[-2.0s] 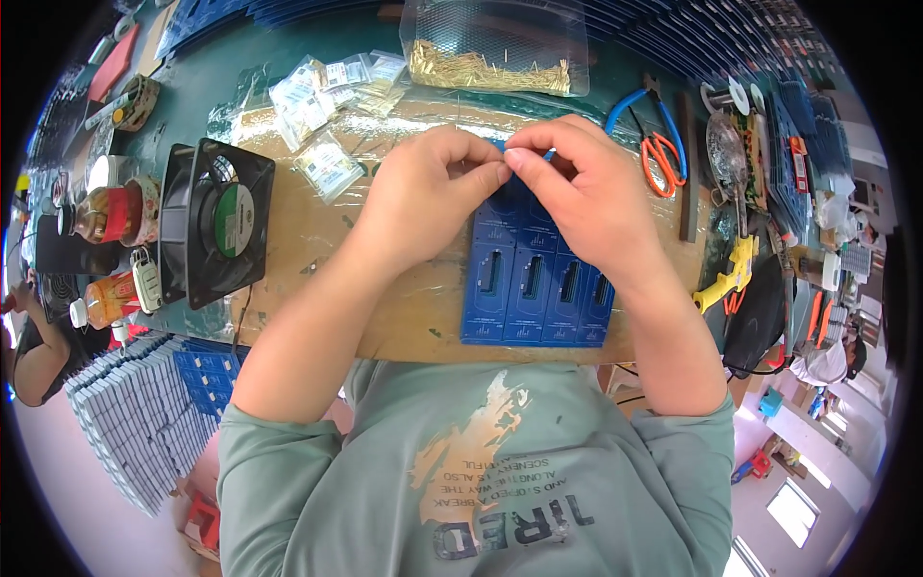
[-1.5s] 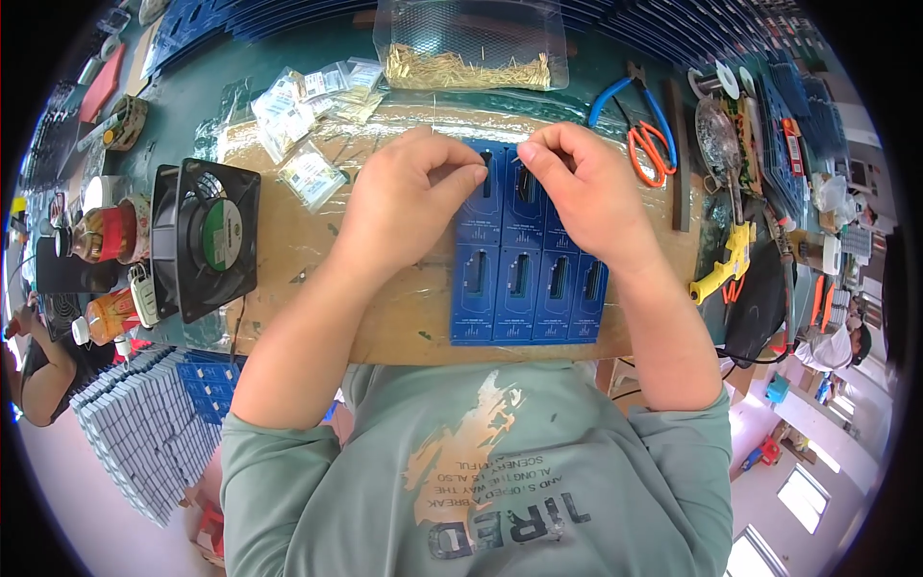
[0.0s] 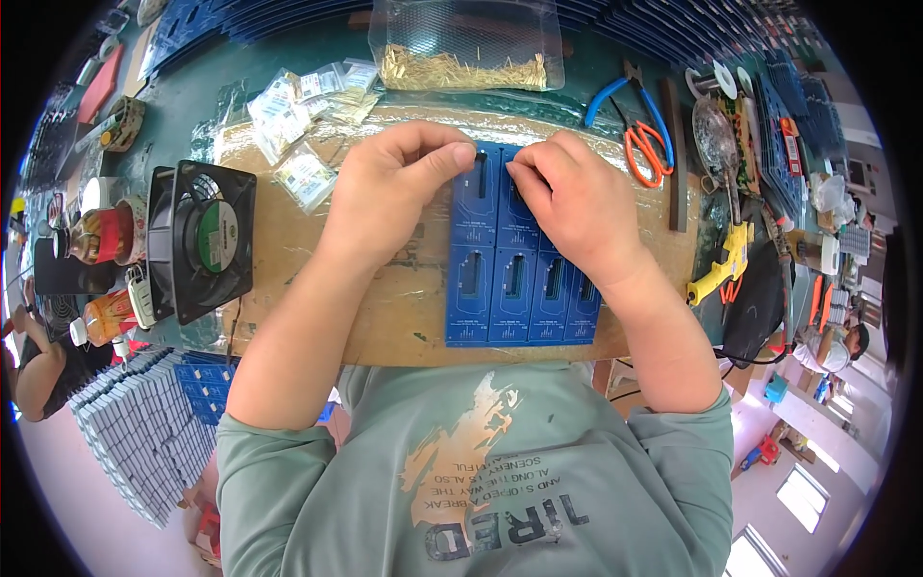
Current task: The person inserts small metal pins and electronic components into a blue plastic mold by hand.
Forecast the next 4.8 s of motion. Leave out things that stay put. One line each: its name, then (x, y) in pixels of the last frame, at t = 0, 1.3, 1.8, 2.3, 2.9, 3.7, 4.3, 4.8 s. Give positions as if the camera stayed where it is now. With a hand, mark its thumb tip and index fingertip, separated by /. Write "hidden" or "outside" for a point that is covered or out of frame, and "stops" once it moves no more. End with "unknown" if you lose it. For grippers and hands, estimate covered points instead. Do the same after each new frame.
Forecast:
left hand: (468, 150)/(466, 150) (484, 190)/(482, 182) (475, 166)/(472, 162) (455, 135)/(449, 131) (455, 138)/(454, 131) (462, 151)/(458, 143) (447, 138)/(445, 122) (456, 155)/(453, 143)
right hand: (518, 173)/(530, 168) (494, 180)/(499, 171) (487, 153)/(485, 149) (500, 142)/(490, 133) (497, 135)/(479, 117) (472, 142)/(480, 134) (489, 151)/(497, 146) (482, 159)/(489, 152)

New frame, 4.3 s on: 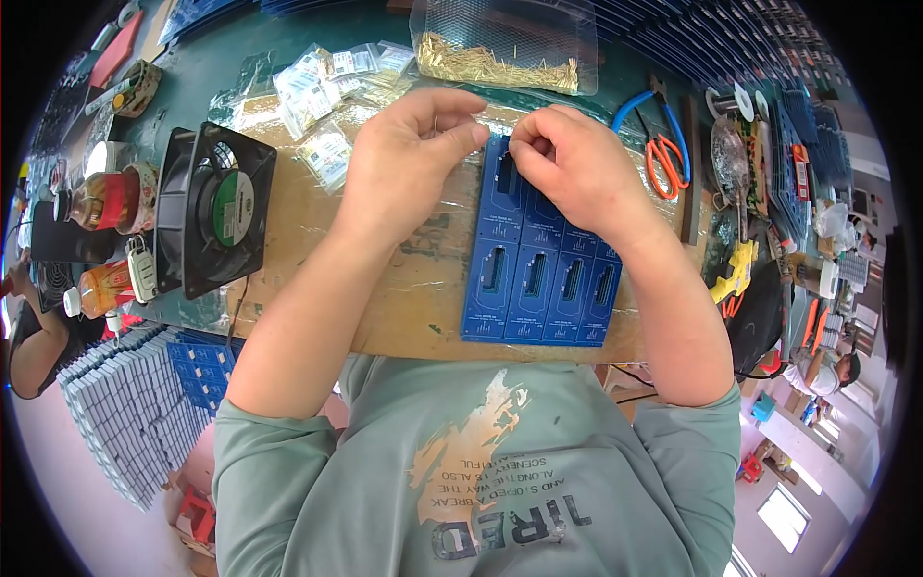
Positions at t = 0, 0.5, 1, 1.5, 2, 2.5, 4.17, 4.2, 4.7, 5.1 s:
left hand: (480, 131)/(478, 115) (487, 150)/(482, 138) (489, 157)/(490, 146) (482, 151)/(482, 143) (476, 152)/(476, 144) (472, 163)/(473, 141) (518, 45)/(496, 41) (517, 44)/(495, 40) (537, 68)/(518, 58) (541, 79)/(518, 65)
right hand: (519, 148)/(526, 145) (511, 156)/(518, 150) (554, 170)/(552, 151) (602, 213)/(600, 195) (617, 270)/(618, 256) stops

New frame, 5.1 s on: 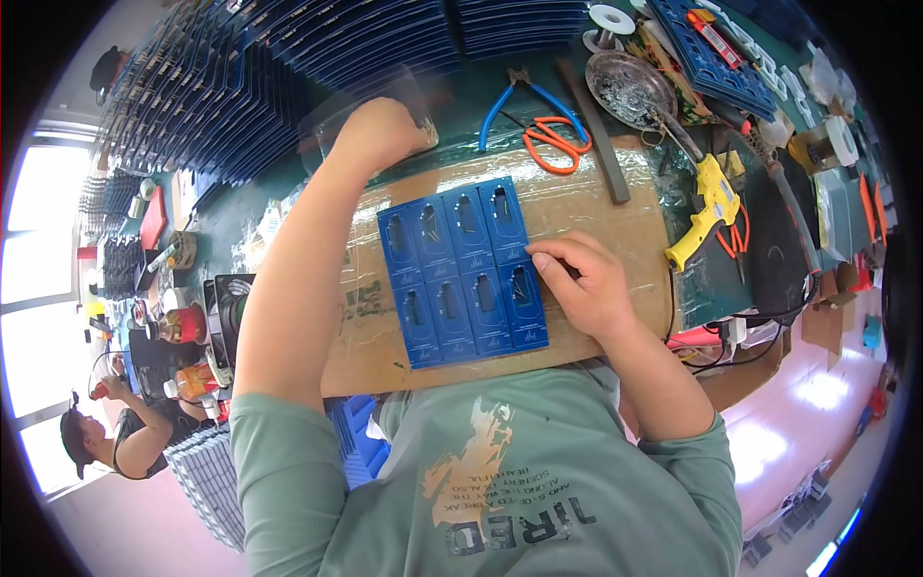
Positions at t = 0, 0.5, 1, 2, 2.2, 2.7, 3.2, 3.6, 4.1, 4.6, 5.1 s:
small bunch of gold metal pins: hidden (380, 121) (464, 260) (465, 268) (471, 277) (478, 281) (481, 288) (479, 290) (435, 257) (376, 245) (371, 243)
single thin gold pin: hidden hidden hidden hidden hidden hidden hidden hidden (449, 242) (418, 289) (419, 288)
left hand: (420, 140)/(406, 138) (381, 124)/(376, 128) (452, 262)/(451, 263) (455, 274)/(459, 272) (458, 282)/(461, 279) (467, 290)/(468, 287) (478, 298)/(475, 292) (476, 296)/(472, 290) (422, 261)/(424, 262) (361, 243)/(375, 239) (358, 243)/(373, 239)
right hand: (540, 260)/(535, 249) (543, 259)/(537, 247) (496, 270)/(490, 247) (484, 265)/(481, 254) (484, 276)/(479, 259) (493, 273)/(492, 266) (484, 292)/(483, 282) (485, 294)/(481, 283) (451, 242)/(445, 240) (431, 284)/(415, 275) (433, 283)/(414, 267)

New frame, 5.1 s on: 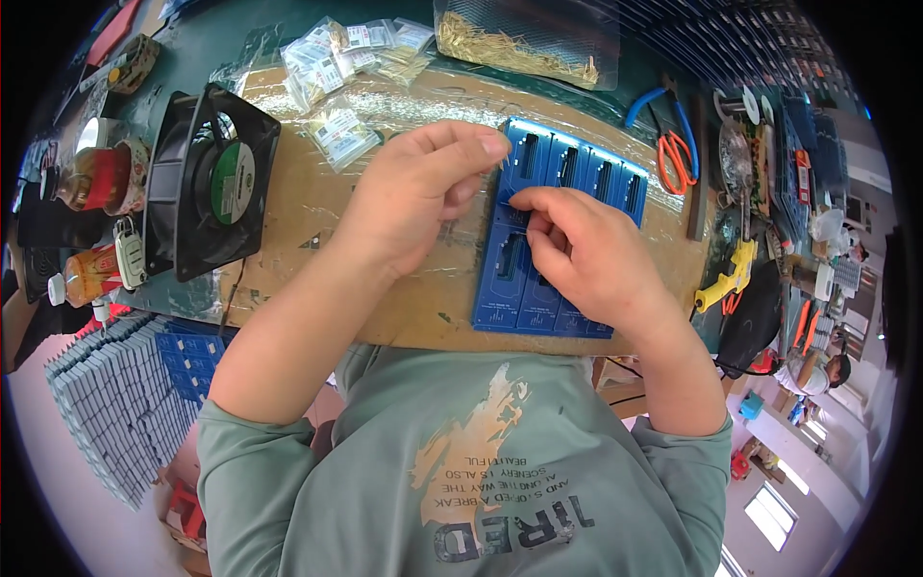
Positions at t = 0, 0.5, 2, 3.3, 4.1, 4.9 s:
small bunch of gold metal pins: (506, 151) (514, 164) (521, 163) (529, 179) (529, 199) (515, 163)
left hand: (498, 143)/(499, 146) (504, 149)/(504, 161) (518, 155)/(516, 158) (520, 175)/(521, 176) (525, 193)/(521, 191) (512, 150)/(507, 160)
right hand: (541, 234)/(525, 205) (530, 239)/(537, 222) (517, 241)/(522, 232) (517, 203)/(528, 157) (530, 215)/(538, 168) (512, 244)/(513, 235)

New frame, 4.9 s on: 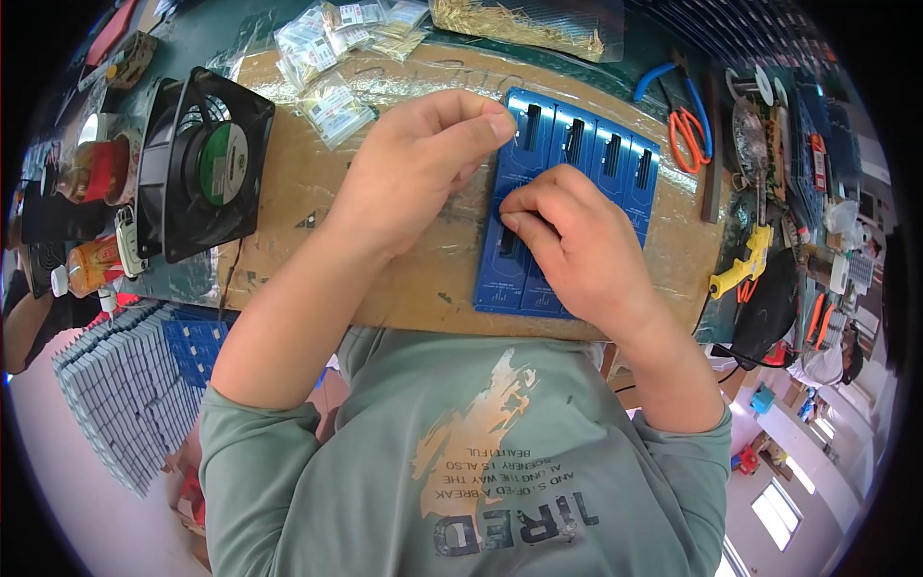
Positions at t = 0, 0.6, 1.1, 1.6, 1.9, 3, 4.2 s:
small bunch of gold metal pins: (513, 133) (513, 134) (514, 135) (515, 137) (512, 137) (531, 160) (521, 144)
left hand: (509, 119)/(505, 130) (509, 119)/(505, 130) (513, 120)/(508, 131) (513, 123)/(509, 133) (508, 123)/(503, 135) (520, 145)/(518, 154) (515, 135)/(512, 142)
right hand: (514, 219)/(515, 211) (515, 217)/(519, 211) (514, 232)/(516, 219) (528, 255)/(516, 225) (525, 258)/(514, 226) (530, 187)/(546, 160) (509, 253)/(517, 244)

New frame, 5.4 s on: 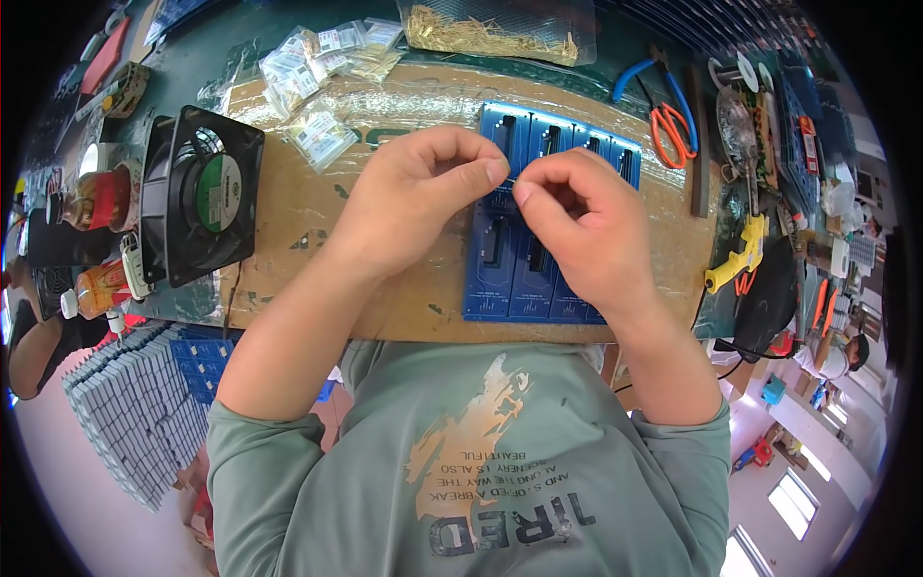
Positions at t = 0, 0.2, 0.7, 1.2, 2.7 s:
small bunch of gold metal pins: (508, 176) (517, 184) (492, 148) (494, 150) (500, 156)
left hand: (499, 171)/(500, 172) (509, 177)/(508, 181) (483, 137)/(482, 146) (485, 140)/(485, 147) (487, 149)/(491, 153)
right hand: (519, 194)/(527, 184) (532, 183)/(537, 176) (508, 263)/(491, 248) (506, 253)/(489, 238) (495, 258)/(497, 253)

